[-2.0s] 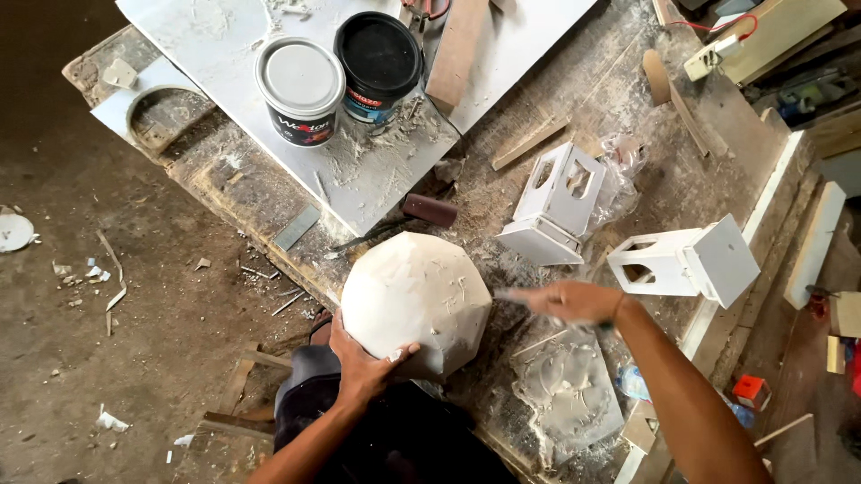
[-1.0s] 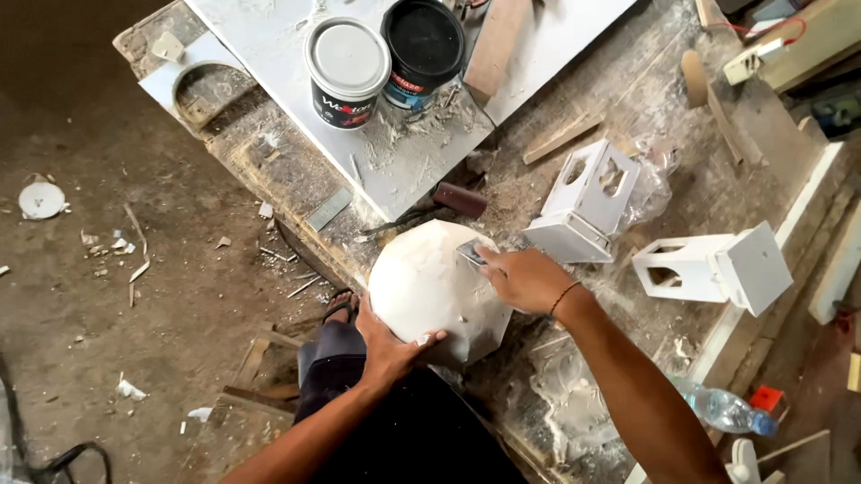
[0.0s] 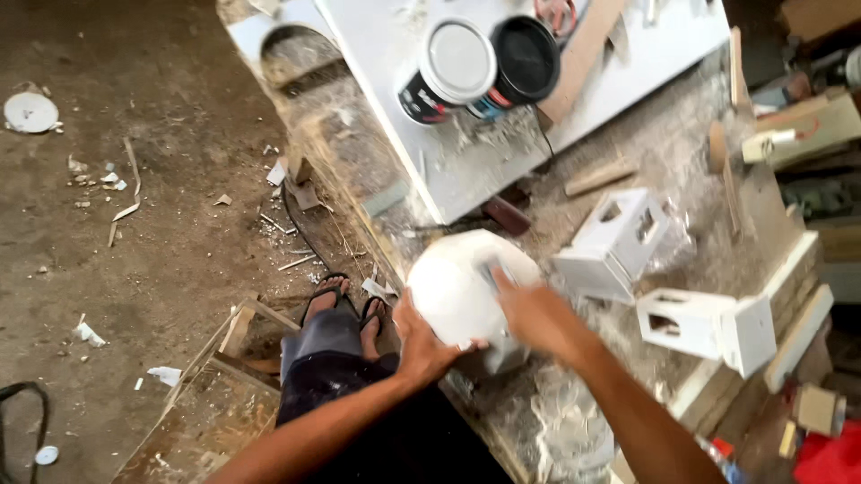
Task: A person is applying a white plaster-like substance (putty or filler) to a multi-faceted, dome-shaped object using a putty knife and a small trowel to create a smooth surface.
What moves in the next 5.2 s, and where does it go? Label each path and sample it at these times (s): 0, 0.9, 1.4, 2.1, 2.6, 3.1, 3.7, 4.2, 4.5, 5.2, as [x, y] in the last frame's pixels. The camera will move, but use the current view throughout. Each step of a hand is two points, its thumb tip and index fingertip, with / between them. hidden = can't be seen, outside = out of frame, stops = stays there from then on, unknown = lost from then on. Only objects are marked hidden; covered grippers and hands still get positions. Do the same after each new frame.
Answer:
white faceted dome: [474, 301] [472, 300] [476, 298] [474, 298] [490, 307] [556, 356] [587, 387] [576, 357] [583, 389] [563, 385]
metal putty knife: [495, 277] [514, 277] [539, 237] [558, 332] [606, 409] [660, 424] [643, 368] [659, 383] [641, 377] [633, 365]
left hand: [482, 347]/[404, 289] [484, 345]/[406, 285] [487, 342]/[407, 287] [483, 341]/[403, 288] [486, 298]/[432, 284] [551, 395]/[505, 311] [558, 418]/[536, 364] [553, 393]/[538, 343] [563, 438]/[539, 373] [555, 429]/[536, 356]
right hand: [512, 311]/[491, 277] [520, 298]/[509, 290] [535, 245]/[520, 246] [562, 337]/[545, 309] [591, 427]/[576, 389] [669, 439]/[659, 409] [653, 358]/[645, 379] [662, 389]/[654, 404] [645, 409]/[648, 372] [635, 398]/[638, 362]

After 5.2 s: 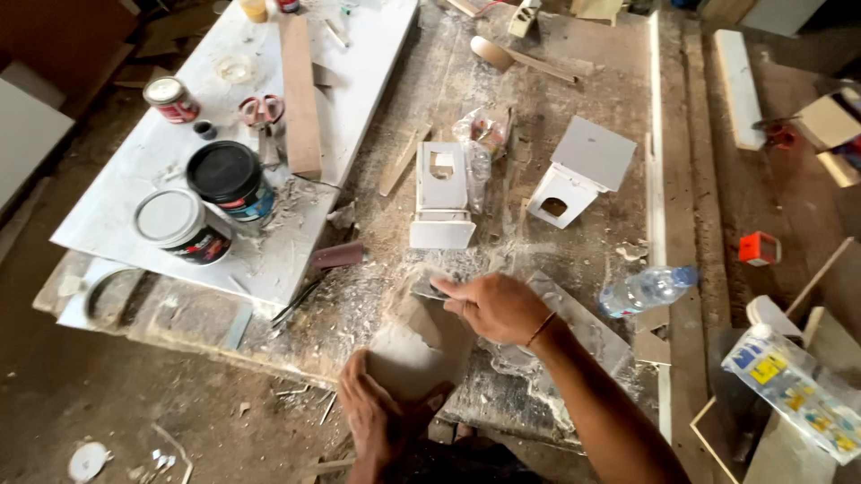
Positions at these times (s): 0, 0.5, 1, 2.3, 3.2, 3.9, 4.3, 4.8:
white faceted dome: [417, 350] [427, 358] [434, 360] [417, 379] [428, 368] [425, 368] stops
metal putty knife: [439, 289] [450, 306] [462, 266] [438, 325] [447, 317] [438, 295] [483, 270] [427, 304]
left hand: [449, 388]/[363, 351] [455, 403]/[373, 369] [433, 423]/[376, 351] [406, 436]/[354, 367] [419, 425]/[369, 353] [394, 427]/[365, 358] [389, 437]/[353, 346] [401, 435]/[361, 348]
right hand: [462, 312]/[445, 282] [467, 328]/[450, 295] [466, 277]/[481, 284] [450, 290]/[478, 300] [454, 293]/[485, 302] [443, 284]/[457, 297] [476, 259]/[497, 294] [442, 288]/[449, 294]

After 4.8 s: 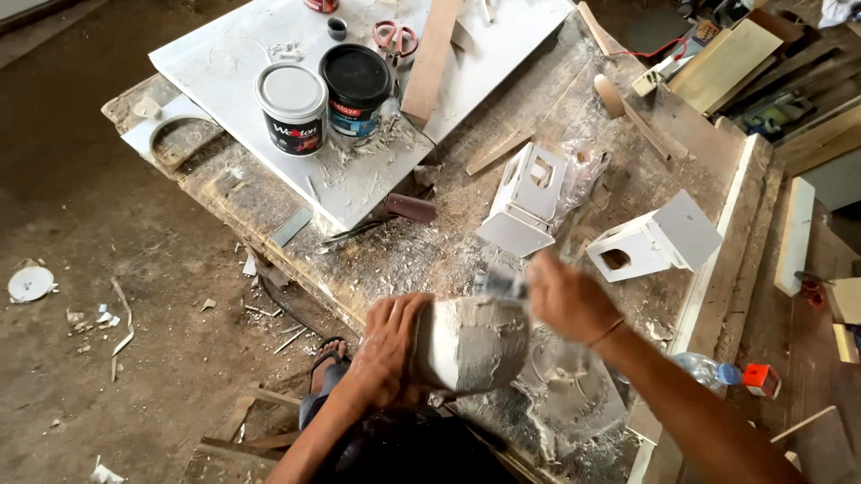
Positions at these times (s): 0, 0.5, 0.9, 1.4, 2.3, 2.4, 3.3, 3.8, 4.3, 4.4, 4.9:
metal putty knife: [511, 286] [493, 316] [560, 319] [546, 325] [543, 297] [518, 293] [517, 317] [507, 317] [546, 308] [547, 293] [529, 303]
right hand: [535, 278]/[537, 287] [503, 343]/[479, 306] [563, 338]/[544, 304] [550, 342]/[532, 307] [539, 315]/[526, 299] [529, 314]/[516, 297] [532, 332]/[511, 305] [522, 330]/[509, 299] [549, 317]/[531, 287] [549, 312]/[531, 285] [540, 322]/[518, 294]

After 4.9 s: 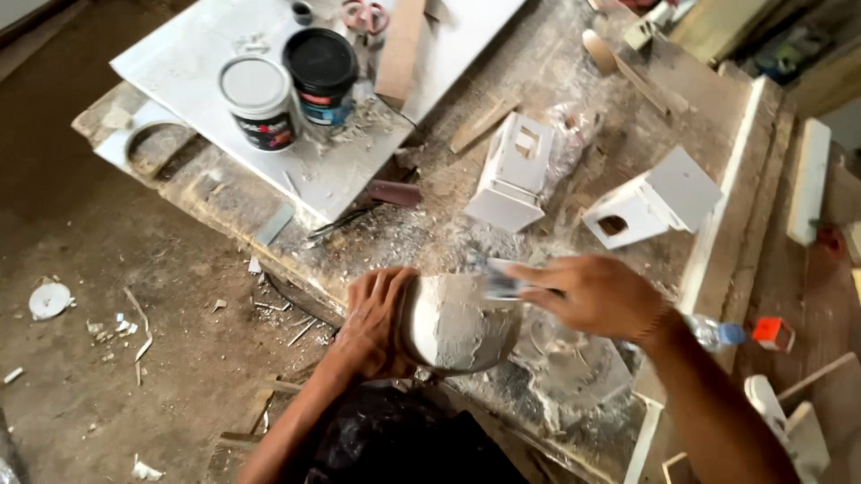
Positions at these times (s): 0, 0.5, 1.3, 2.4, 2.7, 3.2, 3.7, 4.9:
white faceted dome: [460, 323] [462, 324] [463, 320] [461, 306] [464, 313] [465, 298] [469, 301] [475, 302]
metal putty knife: [511, 282] [479, 298] [499, 291] [529, 348] [527, 281] [540, 315] [516, 293] [479, 289]
left hand: [410, 372]/[416, 275] [412, 369]/[416, 273] [412, 366]/[414, 270] [457, 373]/[405, 286] [472, 376]/[406, 293] [485, 365]/[410, 287] [489, 366]/[413, 291] [496, 364]/[426, 292]
right hand: [523, 301]/[501, 274] [506, 308]/[488, 283] [512, 301]/[496, 275] [540, 367]/[535, 318] [547, 314]/[519, 270] [550, 340]/[537, 319] [529, 316]/[516, 284] [514, 329]/[494, 293]

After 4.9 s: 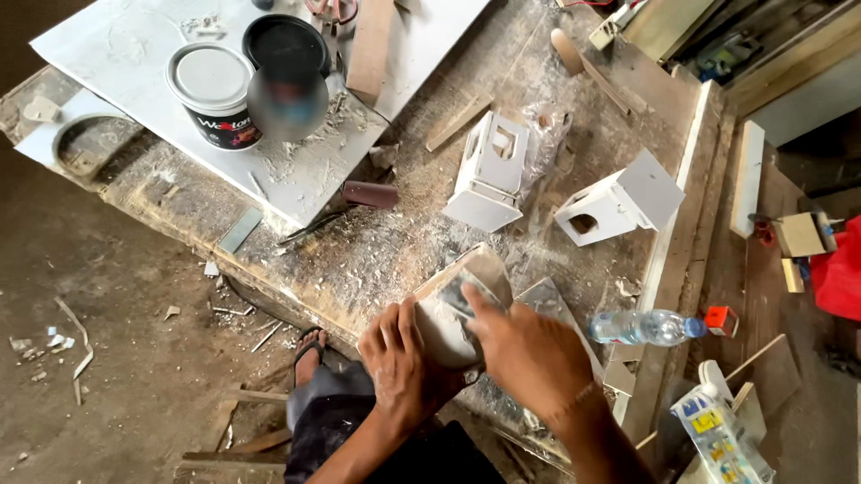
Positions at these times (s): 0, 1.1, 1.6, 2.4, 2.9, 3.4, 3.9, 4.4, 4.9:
white faceted dome: [457, 309] [451, 328] [449, 330] [446, 331] [445, 334] [450, 332] [445, 333] [444, 334] [435, 338]
metal putty knife: [465, 300] [512, 267] [466, 288] [462, 303] [508, 280] [530, 282] [505, 288] [477, 294] [490, 302]
left hand: [479, 371]/[408, 301] [445, 387]/[396, 301] [444, 387]/[392, 302] [433, 388]/[401, 286] [423, 389]/[394, 292] [426, 385]/[397, 291] [413, 385]/[397, 291] [412, 382]/[392, 288] [399, 387]/[371, 297]
right hand: [503, 340]/[480, 302] [509, 284]/[486, 261] [491, 291]/[467, 267] [475, 314]/[444, 283] [512, 296]/[486, 267] [529, 298]/[504, 266] [510, 303]/[485, 277] [488, 309]/[463, 277] [509, 310]/[471, 295]

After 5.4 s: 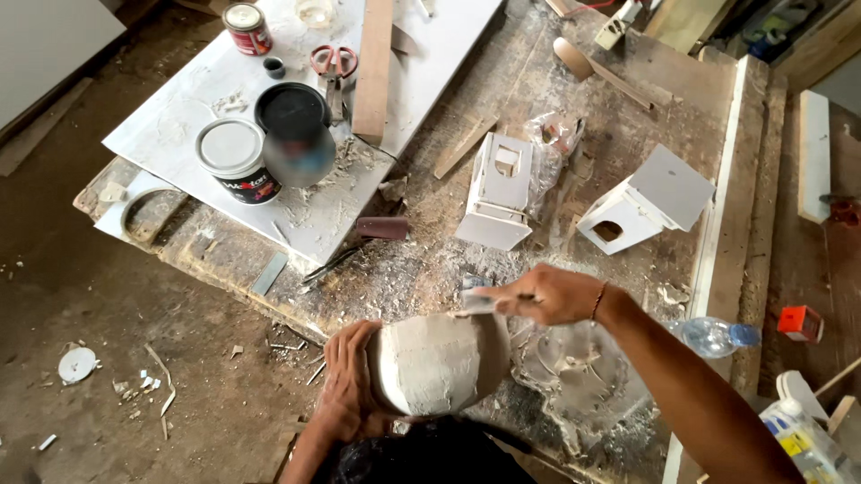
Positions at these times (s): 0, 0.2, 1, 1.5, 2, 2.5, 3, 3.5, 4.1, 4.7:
white faceted dome: [439, 363] [439, 361] [437, 366] [435, 366] [433, 368] [436, 368] [411, 334] [421, 314] [414, 293] [437, 295]
metal putty knife: [492, 300] [493, 284] [518, 292] [472, 323] [479, 328] [513, 323] [566, 364] [555, 376] [467, 346] [473, 286]
left hand: [412, 415]/[373, 326] [410, 415]/[371, 326] [404, 415]/[369, 327] [405, 419]/[369, 328] [411, 419]/[376, 323] [411, 420]/[368, 337] [400, 397]/[334, 315] [423, 362]/[352, 287] [408, 315]/[345, 265] [447, 321]/[375, 271]
right hand: [496, 315]/[472, 299] [498, 298]/[477, 277] [514, 315]/[487, 288] [496, 330]/[461, 308] [497, 342]/[468, 308] [519, 343]/[503, 306] [580, 357]/[547, 368] [565, 373]/[545, 357] [469, 364]/[476, 328] [479, 312]/[474, 280]

